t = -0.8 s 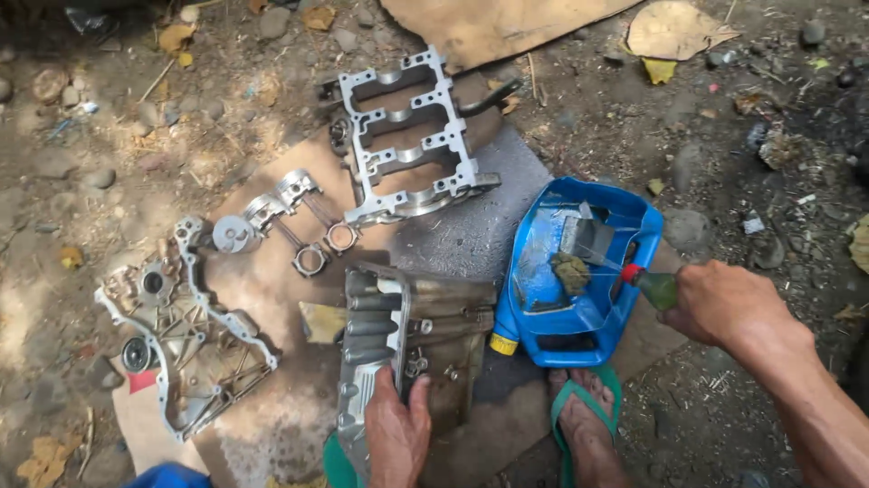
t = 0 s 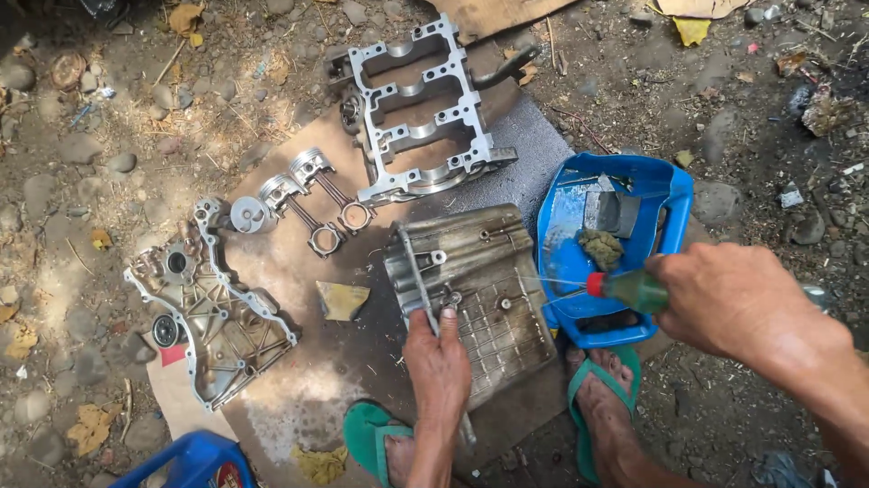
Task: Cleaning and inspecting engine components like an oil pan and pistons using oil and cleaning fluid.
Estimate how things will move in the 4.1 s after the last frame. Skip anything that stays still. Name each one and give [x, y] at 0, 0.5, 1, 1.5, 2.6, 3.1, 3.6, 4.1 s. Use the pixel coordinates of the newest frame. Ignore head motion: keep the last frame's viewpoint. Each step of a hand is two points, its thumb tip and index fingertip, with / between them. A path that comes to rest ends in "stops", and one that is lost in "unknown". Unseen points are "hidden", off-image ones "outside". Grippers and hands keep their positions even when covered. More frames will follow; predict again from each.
metal oil pan: [468, 305] [497, 301] [527, 274] [390, 307] [430, 310] [431, 311] [436, 252] [485, 241]
green plastic bottle with red cap: [649, 291] [733, 282] [700, 242] [568, 351] [564, 302] [577, 287] [792, 220] outside
left hand: [445, 316]/[449, 318] [487, 337]/[487, 332] [493, 331]/[496, 339] [374, 350]/[377, 350] [419, 316]/[392, 285] [410, 327]/[401, 321] [353, 260]/[361, 233] [442, 279]/[441, 256]
right hand: [667, 294]/[679, 290] [761, 297]/[776, 301] [676, 261]/[673, 237] [544, 358]/[546, 341] [560, 327]/[561, 284] [549, 314]/[560, 277] [737, 223]/[776, 161] [752, 424]/[770, 356]

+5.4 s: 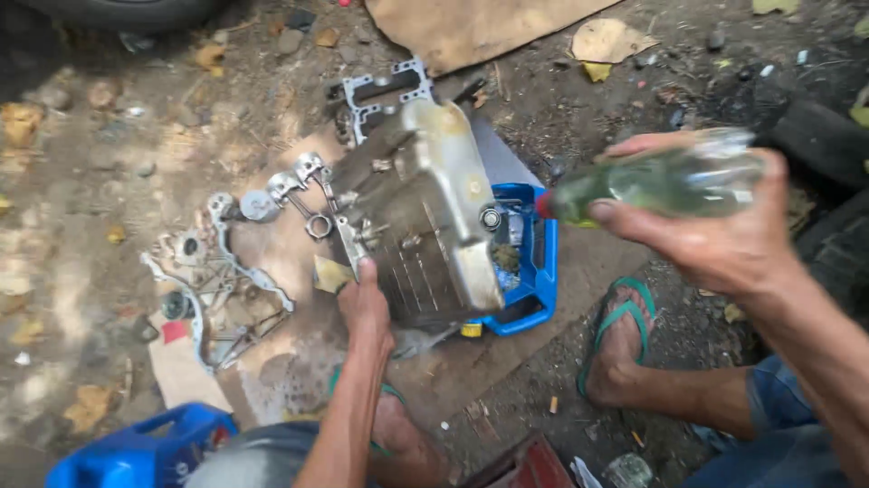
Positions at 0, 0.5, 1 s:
metal oil pan: [414, 224] [435, 230] [452, 227]
green plastic bottle with red cap: [654, 183] [696, 159] [695, 135]
left hand: [364, 265]/[378, 281] [383, 256]/[389, 263] [419, 225]/[442, 225]
right hand: [604, 224]/[613, 160] [636, 189]/[659, 130] [633, 177]/[652, 111]

